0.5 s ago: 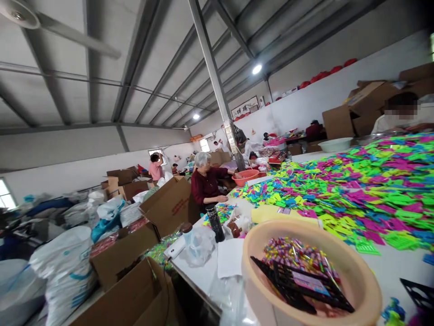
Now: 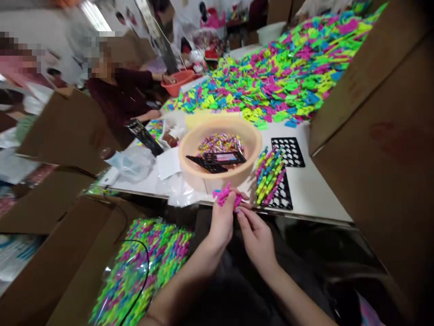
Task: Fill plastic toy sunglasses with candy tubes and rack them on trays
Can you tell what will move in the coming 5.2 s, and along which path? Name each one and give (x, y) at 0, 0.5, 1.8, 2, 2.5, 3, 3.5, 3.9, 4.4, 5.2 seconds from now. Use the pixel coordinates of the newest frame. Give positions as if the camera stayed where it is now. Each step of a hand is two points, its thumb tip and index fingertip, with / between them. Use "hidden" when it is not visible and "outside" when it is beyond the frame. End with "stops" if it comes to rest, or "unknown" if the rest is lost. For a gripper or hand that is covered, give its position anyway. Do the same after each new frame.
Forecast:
pink toy sunglasses with candy tube: (227, 197) (223, 199) (295, 189) (289, 188) (281, 191) (277, 191) stops
left hand: (237, 191)/(238, 195) (227, 191)/(233, 186) (212, 222)/(220, 221) (205, 215)/(216, 216) (205, 215)/(217, 214) (216, 215)/(229, 217) (217, 212)/(230, 214) (235, 225)/(242, 230) (249, 140)/(248, 137) (243, 129)/(242, 133)
right hand: (239, 213)/(232, 206) (231, 217)/(228, 193) (283, 194)/(279, 193) (279, 194)/(275, 193) (278, 196)/(272, 196) (279, 198)/(279, 191) (271, 203)/(266, 204) (271, 204)/(267, 203) (313, 163)/(303, 160) (285, 112)/(295, 106)

